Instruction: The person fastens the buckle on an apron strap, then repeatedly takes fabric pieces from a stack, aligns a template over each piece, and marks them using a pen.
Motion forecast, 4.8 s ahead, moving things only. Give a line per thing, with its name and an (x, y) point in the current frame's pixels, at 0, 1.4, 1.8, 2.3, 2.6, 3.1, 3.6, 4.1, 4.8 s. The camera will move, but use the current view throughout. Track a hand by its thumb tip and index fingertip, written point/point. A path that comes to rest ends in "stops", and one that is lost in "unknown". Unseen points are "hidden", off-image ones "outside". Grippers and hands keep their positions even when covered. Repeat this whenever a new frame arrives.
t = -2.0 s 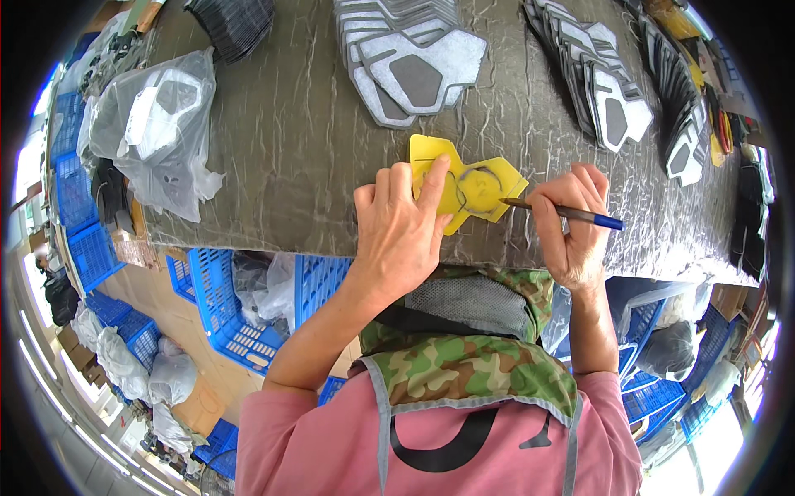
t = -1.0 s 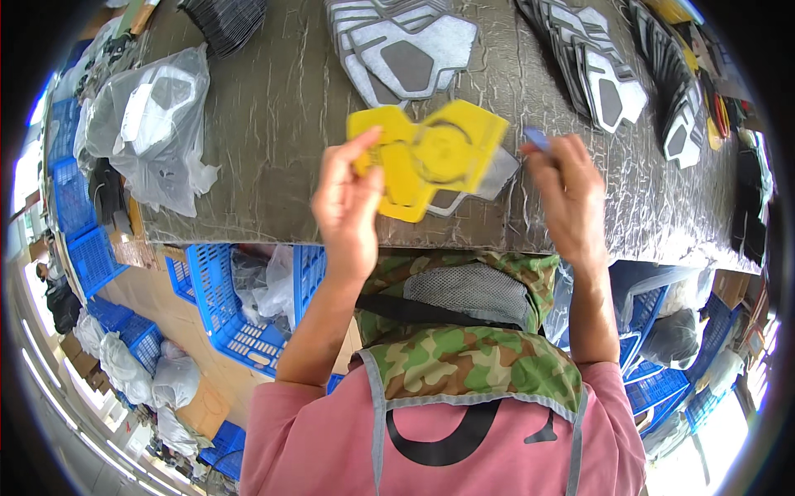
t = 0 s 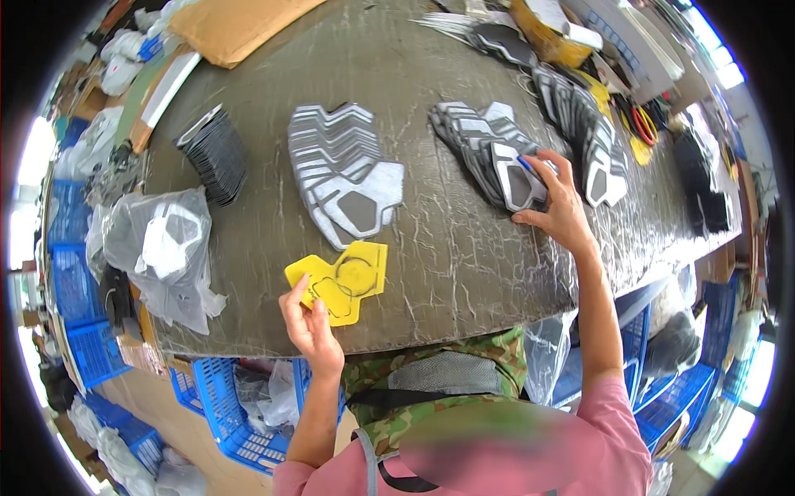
yellow template: (338, 280) (399, 286) stops
pen with blue cap: (534, 172) (444, 268) (441, 270) (441, 262) (439, 261) (438, 262) (438, 257) (441, 255) (438, 263)
gray fabric piece: (519, 177) (476, 112) stops
leaning stack of gray fabric pieces: (482, 146) (445, 121) stops
left hand: (317, 304)/(305, 277) (373, 300)/(373, 270) (383, 300)/(377, 266) (386, 300)/(377, 264) (387, 301)/(376, 262) (392, 304)/(375, 261) (394, 303)/(374, 259) unknown
right hand: (519, 221)/(526, 159) (443, 303)/(441, 261) (442, 301)/(438, 262) (441, 295)/(438, 256) (439, 294)/(437, 256) (437, 294)/(434, 255) (450, 282)/(435, 252) (451, 265)/(441, 248) (412, 270)/(412, 264)

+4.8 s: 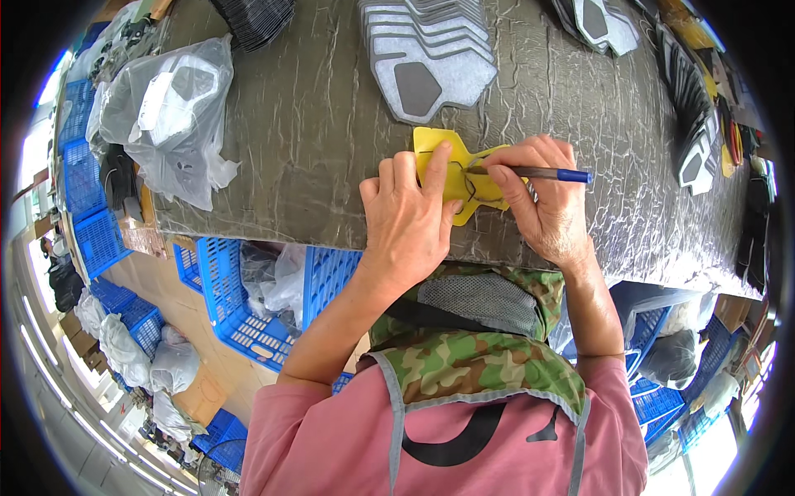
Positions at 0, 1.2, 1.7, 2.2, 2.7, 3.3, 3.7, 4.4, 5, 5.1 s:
yellow template: (465, 177) hidden (466, 175) (465, 176) (369, 140) (383, 156) (399, 161) (465, 177) stops
pen with blue cap: (530, 172) (556, 169) (549, 203) (560, 207) (518, 148) (658, 26) (485, 45) (527, 164) (509, 174) (509, 174)
gray fabric piece: hidden hidden hidden hidden (475, 175) (616, 27) stops
right hand: (495, 169)/(497, 163) (525, 158)/(529, 158) (520, 194)/(526, 193) (533, 194)/(535, 191) (506, 190)/(530, 145) (629, 40)/(649, 34) (472, 89)/(496, 56) (522, 204)/(533, 167) (503, 212)/(514, 167) (503, 212)/(514, 167)

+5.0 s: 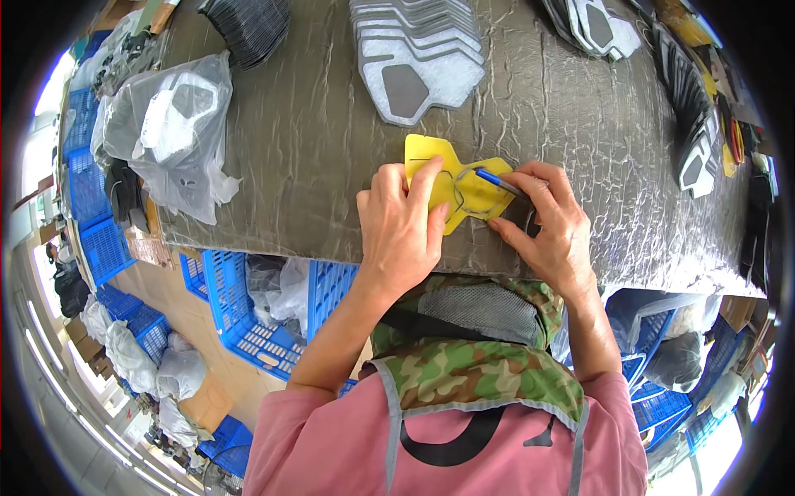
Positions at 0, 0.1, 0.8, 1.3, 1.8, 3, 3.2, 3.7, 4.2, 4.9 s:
pen with blue cap: (504, 185) (504, 185) (504, 179) (505, 179) (513, 176) (535, 165) (546, 169) (562, 197) (530, 220) (587, 163)
left hand: (440, 208)/(438, 160) (440, 209)/(438, 161) (442, 206)/(441, 158) (442, 206)/(444, 154) (444, 208)/(442, 155) (444, 206)/(441, 155) (445, 206)/(442, 155) (443, 204)/(442, 153) (444, 203)/(443, 152) (424, 195)/(421, 156)
right hand: (500, 223)/(509, 178) (500, 222)/(509, 177) (503, 219)/(509, 172) (502, 219)/(510, 171) (510, 208)/(519, 172) (501, 161)/(504, 160) (516, 161)/(515, 159) (526, 189)/(531, 189) (494, 212)/(499, 208) (544, 167)/(541, 164)

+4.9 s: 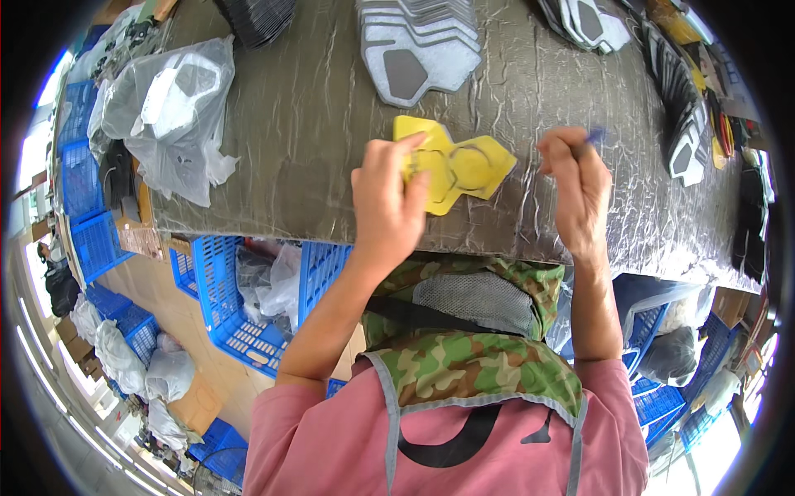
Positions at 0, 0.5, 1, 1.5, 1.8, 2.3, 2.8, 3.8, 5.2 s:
yellow template: (450, 166) (366, 149) (381, 151) (378, 157) (450, 174) (453, 171) (451, 168) stops
pen with blue cap: (581, 144) (524, 159) (526, 31) (500, 77) (542, 147) (502, 170) (501, 169) (501, 163) (531, 145)
gray fabric piece: hidden (473, 176) (596, 22) stops
gray fabric piece: (420, 66) (420, 66) (420, 66) (436, 100) (456, 152) hidden hidden hidden hidden
left hand: (422, 176)/(420, 137) (331, 168)/(321, 141) (345, 167)/(337, 143) (341, 169)/(335, 145) (413, 178)/(418, 149) (426, 180)/(433, 144) (431, 183)/(436, 140) (439, 186)/(437, 137) (439, 187)/(436, 137)
right hand: (540, 147)/(537, 146) (512, 168)/(531, 149) (509, 62)/(527, 42) (485, 109)/(505, 102) (527, 177)/(535, 158) (494, 208)/(510, 164) (497, 204)/(505, 163) (496, 201)/(505, 158) (491, 144)/(498, 141)

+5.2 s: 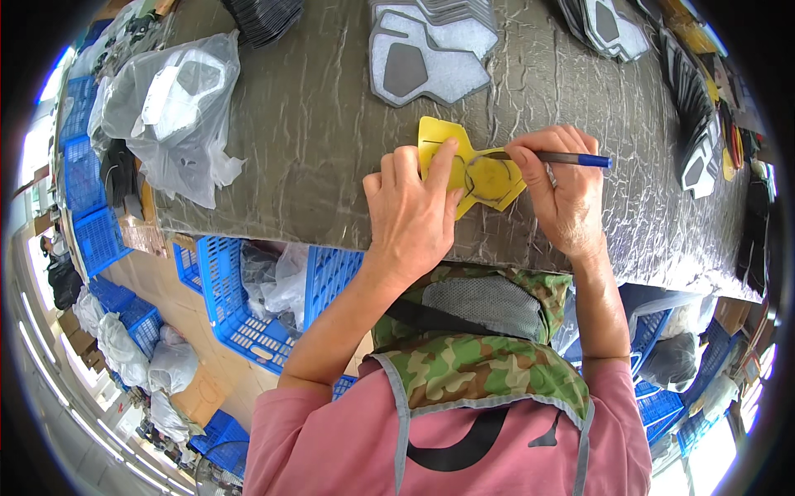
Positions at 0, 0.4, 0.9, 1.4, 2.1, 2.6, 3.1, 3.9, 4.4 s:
yellow template: (468, 171) (468, 171) (467, 170) (469, 168) (385, 142) (377, 156) (415, 179) (397, 188) (439, 183)
pen with blue cap: (549, 157) (550, 160) (570, 188) (537, 209) (513, 153) (690, 85) (372, 20) (496, 126) (512, 163)
gray fabric piece: hidden hidden hidden hidden (473, 174) (617, 53) (619, 43) stops
gray fabric piece: (426, 72) (426, 72) (426, 72) (426, 72) (426, 72) (426, 72) (426, 72) (451, 141) (472, 171)
fanned stack of gray fabric pieces: (432, 19) (432, 19) (432, 19) (432, 19) (432, 19) (432, 19) (431, 1) (442, 77) (442, 77)
left hand: (452, 193)/(451, 143) (453, 193)/(452, 142) (453, 192)/(451, 142) (454, 190)/(450, 141) (347, 163)/(337, 131) (339, 172)/(331, 143) (369, 177)/(372, 152) (355, 187)/(351, 165) (400, 184)/(409, 161)
right hand: (508, 155)/(515, 152) (516, 153)/(517, 152) (538, 175)/(543, 177) (504, 200)/(513, 198) (510, 187)/(532, 156) (647, 74)/(658, 72) (402, 26)/(389, 1) (494, 159)/(516, 137) (519, 189)/(525, 169)

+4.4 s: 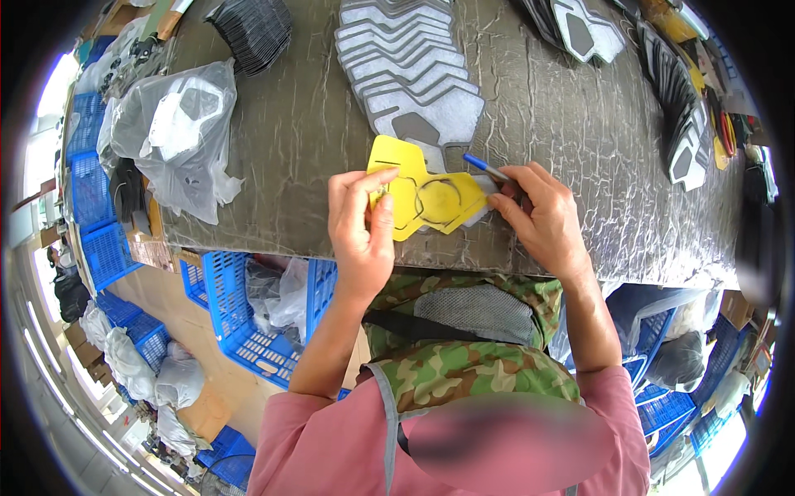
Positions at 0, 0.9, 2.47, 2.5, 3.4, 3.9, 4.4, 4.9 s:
yellow template: (420, 195) (454, 213) stops
pen with blue cap: (492, 171) (506, 202) (497, 211) (496, 211) (519, 194) (530, 204) (533, 196) (555, 217)
left hand: (384, 197)/(390, 175) (431, 231)/(425, 191) (444, 240)/(435, 190) stops
right hand: (500, 196)/(505, 176) (506, 242)/(513, 198) (502, 240)/(505, 195) (501, 240)/(505, 195) (512, 220)/(518, 190) (492, 203)/(496, 195) (497, 192)/(501, 190) (524, 206)/(526, 206)

